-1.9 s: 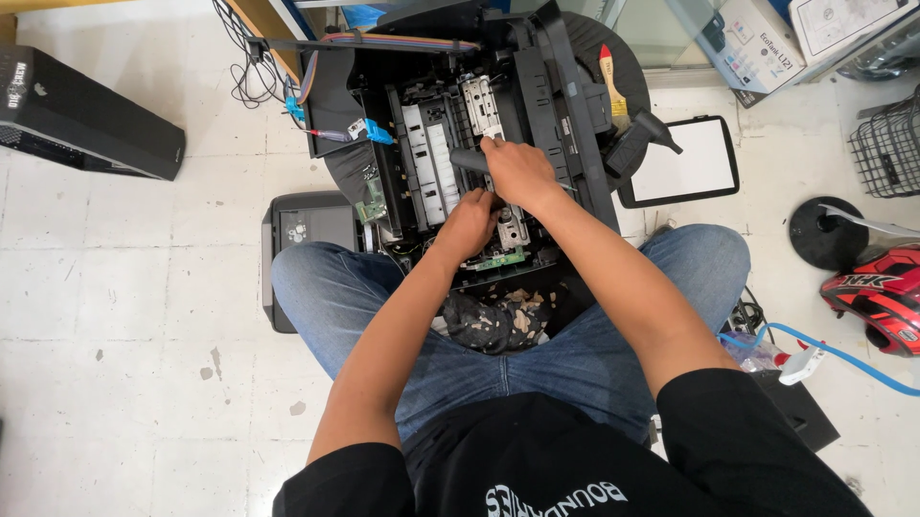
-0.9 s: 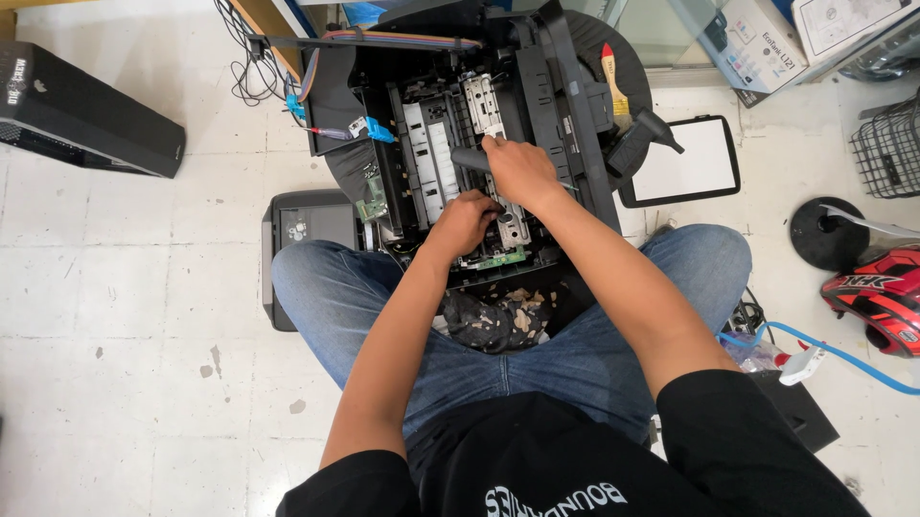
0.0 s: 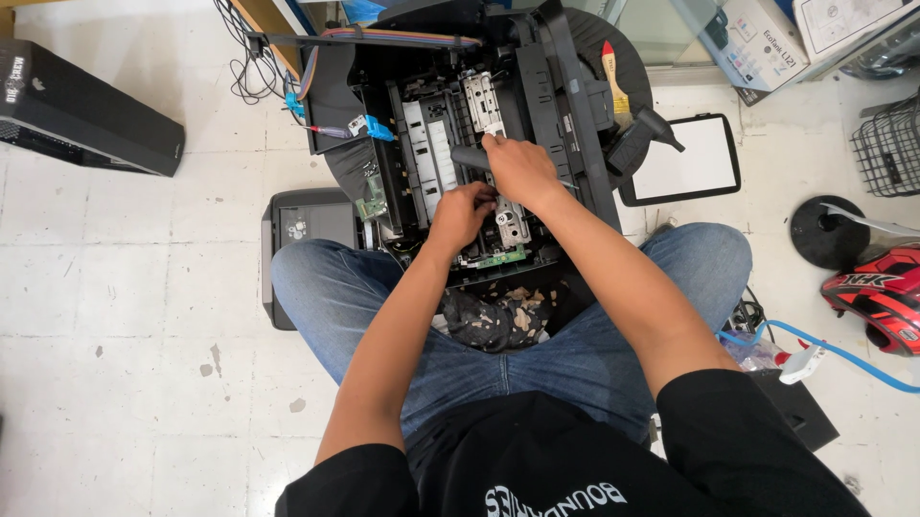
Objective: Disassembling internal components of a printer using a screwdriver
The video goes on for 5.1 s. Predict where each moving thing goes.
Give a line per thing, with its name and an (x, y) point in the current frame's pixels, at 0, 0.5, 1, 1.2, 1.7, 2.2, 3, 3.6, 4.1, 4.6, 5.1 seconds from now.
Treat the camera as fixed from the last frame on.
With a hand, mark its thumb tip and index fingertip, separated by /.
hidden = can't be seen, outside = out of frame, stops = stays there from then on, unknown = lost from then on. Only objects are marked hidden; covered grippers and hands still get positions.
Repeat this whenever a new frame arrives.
left hand: (492, 207)/(492, 195) (490, 208)/(487, 194) (474, 202)/(470, 189) (475, 203)/(471, 189) (497, 229)/(498, 210) (501, 228)/(501, 211) (502, 232)/(498, 210) (500, 223)/(499, 209) stops

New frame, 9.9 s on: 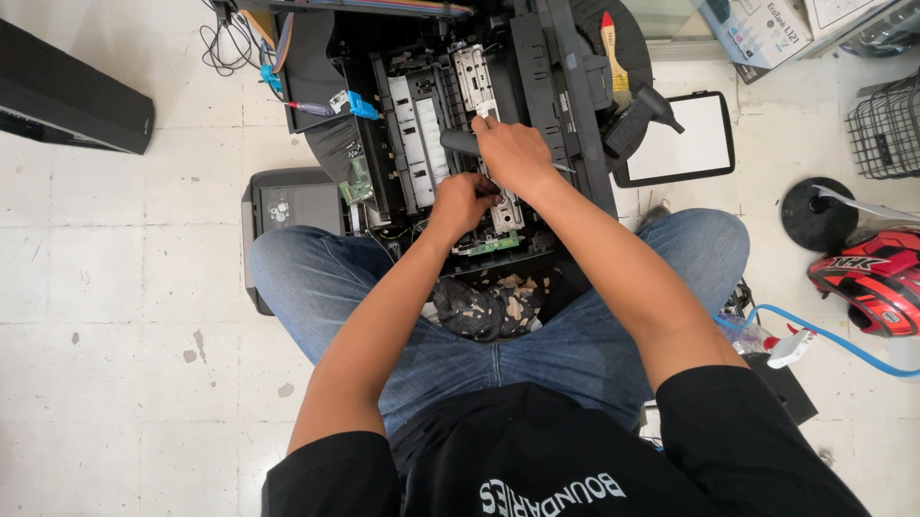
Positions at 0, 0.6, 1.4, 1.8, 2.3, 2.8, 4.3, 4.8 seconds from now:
left hand: (497, 203)/(493, 194) (497, 204)/(491, 196) (488, 188)/(484, 180) (444, 172)/(438, 162) (465, 194)/(460, 179) (467, 191)/(461, 181) (483, 195)/(483, 180) (497, 207)/(489, 191)

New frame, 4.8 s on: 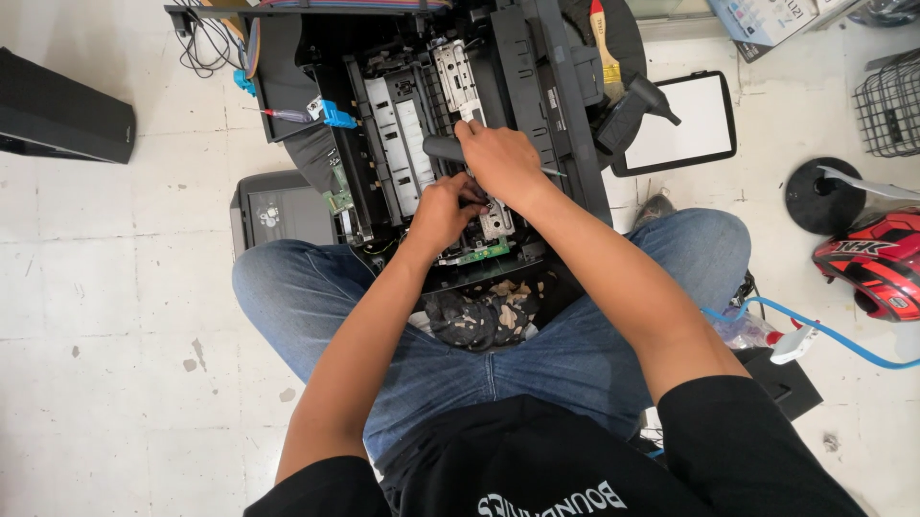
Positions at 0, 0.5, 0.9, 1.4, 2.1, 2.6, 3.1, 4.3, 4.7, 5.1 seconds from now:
left hand: (486, 214)/(478, 197) (487, 214)/(478, 196) (487, 215)/(484, 206) (490, 220)/(487, 210) (489, 221)/(484, 205) (490, 215)/(484, 202) (477, 204)/(474, 198) (463, 202)/(455, 192) (484, 217)/(482, 202) (480, 210)/(479, 201)

